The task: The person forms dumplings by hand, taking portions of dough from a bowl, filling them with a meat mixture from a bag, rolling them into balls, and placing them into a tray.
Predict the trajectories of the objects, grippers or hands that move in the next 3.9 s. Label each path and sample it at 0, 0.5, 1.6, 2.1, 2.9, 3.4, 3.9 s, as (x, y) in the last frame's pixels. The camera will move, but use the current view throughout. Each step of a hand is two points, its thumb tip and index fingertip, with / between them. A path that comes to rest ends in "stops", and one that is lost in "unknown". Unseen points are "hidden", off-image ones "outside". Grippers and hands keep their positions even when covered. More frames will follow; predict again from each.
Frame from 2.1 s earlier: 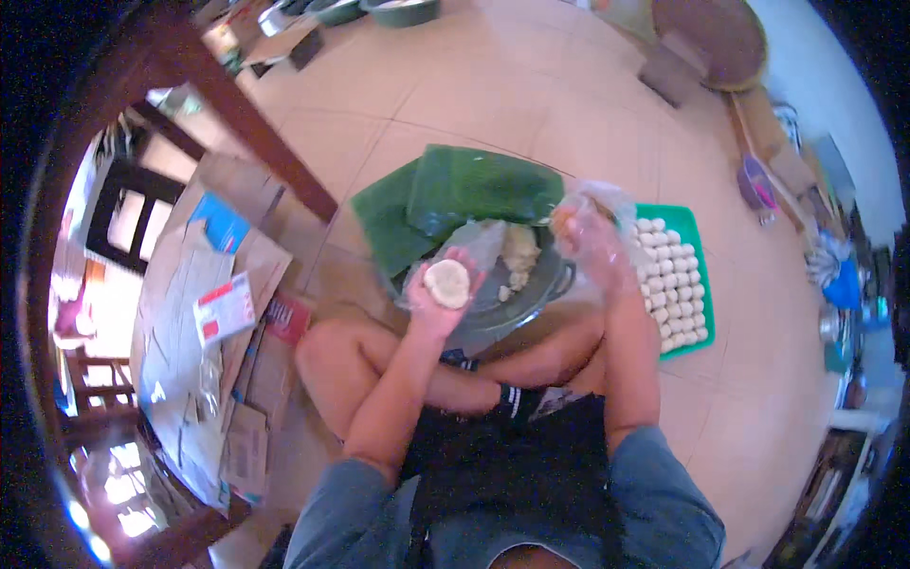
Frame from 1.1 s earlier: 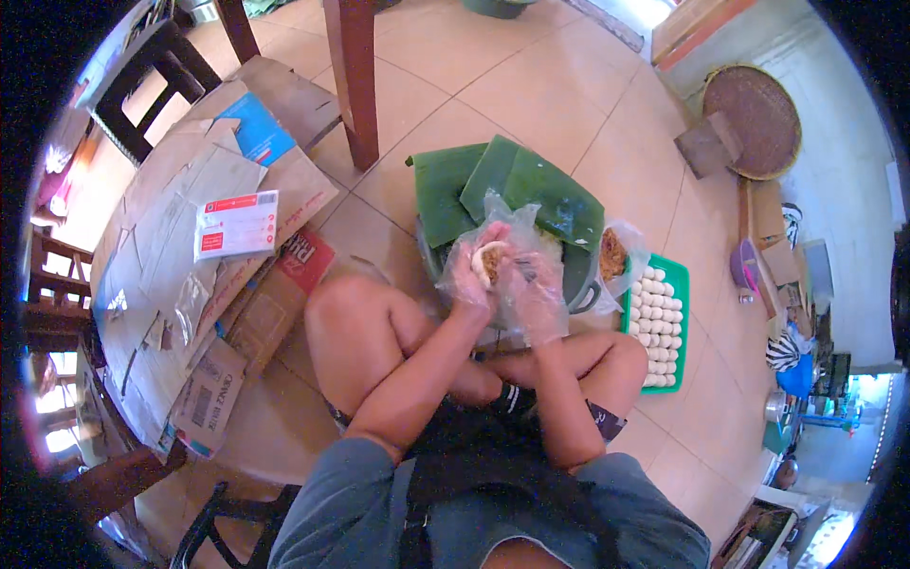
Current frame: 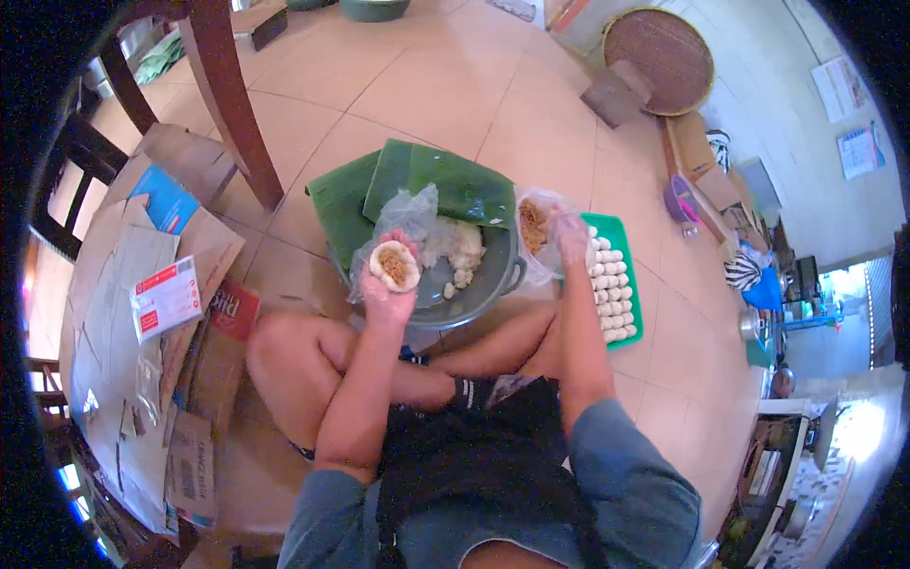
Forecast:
white dough dumpling: (394, 265) (392, 267) (391, 275) (394, 278) (397, 281) (428, 280) (406, 271)
left hand: (377, 253)/(388, 238) (367, 253)/(386, 240) (361, 256)/(386, 243) (376, 256)/(387, 263) (360, 260)/(382, 270) (397, 257)/(412, 261) (366, 251)/(399, 241)
right hand: (561, 215)/(565, 209) (436, 255)/(436, 238) (424, 279)/(426, 266) (400, 288)/(407, 267) (404, 294)/(405, 284) (425, 288)/(420, 276) (475, 266)/(479, 247)

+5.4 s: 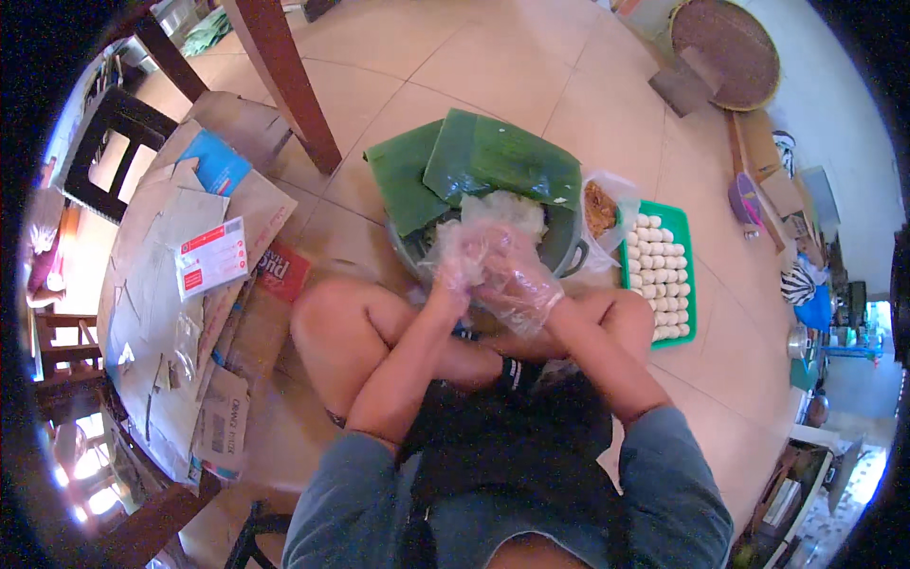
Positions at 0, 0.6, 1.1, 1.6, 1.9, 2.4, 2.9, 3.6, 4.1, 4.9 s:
white dough dumpling: hidden (479, 264) (487, 241) hidden hidden hidden hidden hidden (478, 259) hidden
left hand: (465, 232)/(487, 231) (453, 229)/(494, 228) (455, 228)/(484, 222) (465, 236)/(487, 242) (468, 235)/(488, 245) (458, 234)/(507, 232) (478, 235)/(498, 237) (472, 238)/(491, 238) (470, 226)/(493, 244) (474, 246)/(496, 245)
right hand: (479, 287)/(469, 240) (490, 294)/(496, 242) (468, 289)/(482, 229) (488, 279)/(490, 267) (496, 260)/(497, 247) (453, 297)/(469, 244) (489, 289)/(482, 248) (499, 271)/(497, 257) (530, 249)/(532, 233) (490, 296)/(481, 259)

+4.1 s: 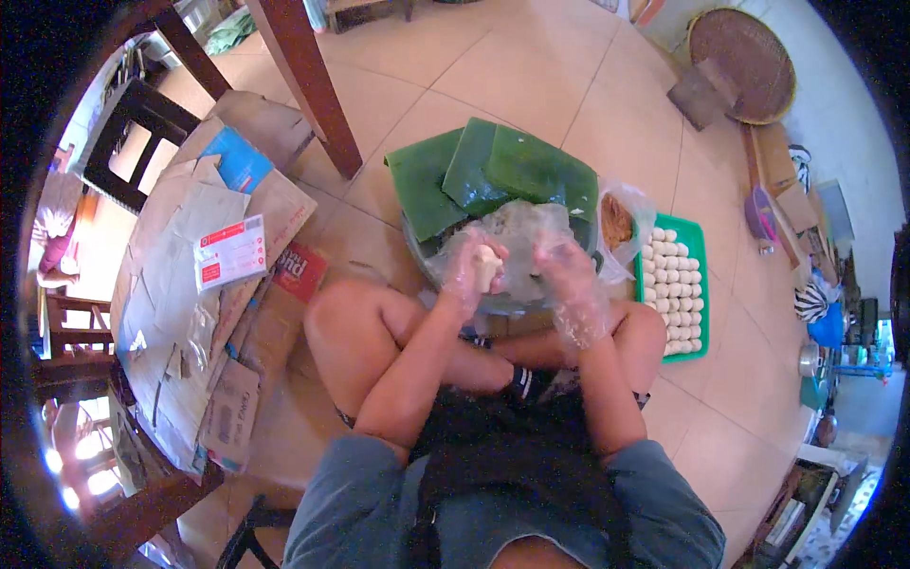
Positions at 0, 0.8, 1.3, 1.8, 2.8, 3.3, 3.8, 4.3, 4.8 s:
left hand: (479, 234)/(501, 253) (483, 254)/(505, 254) (466, 242)/(504, 238) (484, 237)/(501, 239) (482, 231)/(513, 225) (485, 247)/(525, 248) (479, 246)/(500, 245) (481, 247)/(524, 245) (497, 245)/(503, 245)
right hand: (538, 258)/(540, 242) (498, 304)/(489, 267) (469, 305)/(476, 247) (496, 305)/(493, 253) (497, 298)/(507, 248) (481, 315)/(481, 276) (495, 307)/(491, 268) (480, 320)/(484, 272) (504, 297)/(505, 249)

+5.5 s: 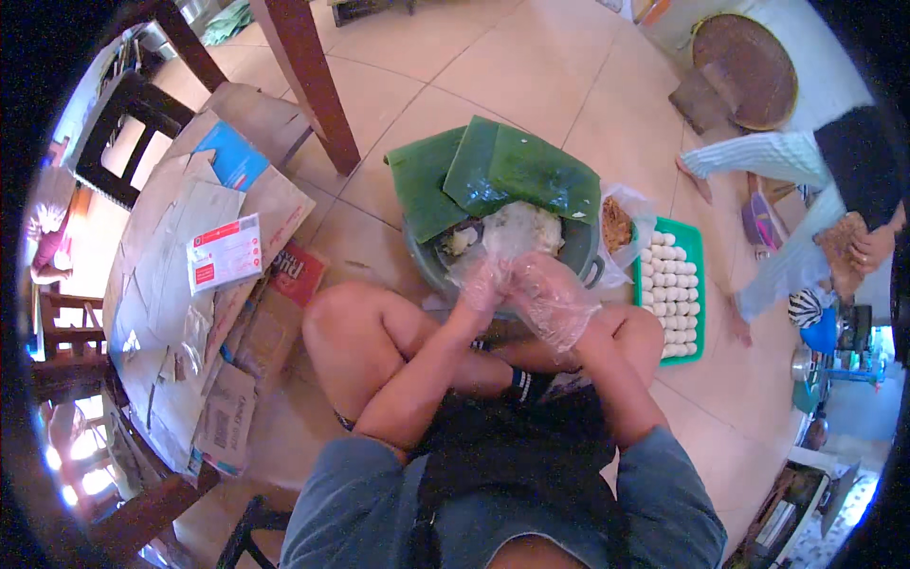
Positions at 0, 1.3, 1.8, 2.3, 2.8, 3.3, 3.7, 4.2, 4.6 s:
white dough dumpling: hidden hidden (495, 279) (517, 269) (511, 269) (504, 269) (495, 280) (503, 279) hidden
left hand: (496, 255)/(512, 262) (490, 245)/(512, 254) (466, 242)/(509, 246) (479, 239)/(519, 239) (488, 247)/(523, 249) (464, 238)/(508, 240) (484, 251)/(507, 255) (494, 255)/(506, 259) (482, 250)/(523, 239)
right hand: (511, 288)/(511, 272) (503, 317)/(496, 267) (511, 307)/(518, 259) (510, 308)/(523, 255) (509, 311)/(512, 259) (506, 305)/(520, 249) (525, 282)/(527, 253) (529, 280)/(532, 273) (474, 306)/(497, 249)

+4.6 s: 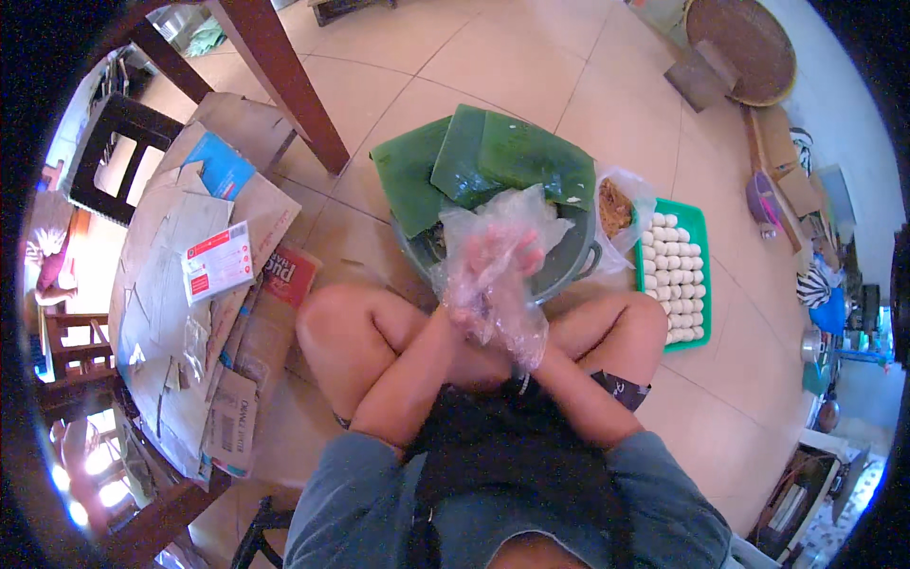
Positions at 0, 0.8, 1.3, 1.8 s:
left hand: (471, 242)/(513, 228) (459, 231)/(488, 226) (449, 219)/(482, 220) (445, 208)/(472, 210)
right hand: (463, 300)/(485, 241) (500, 265)/(514, 233) (700, 232)/(695, 230) (700, 231)/(701, 231)

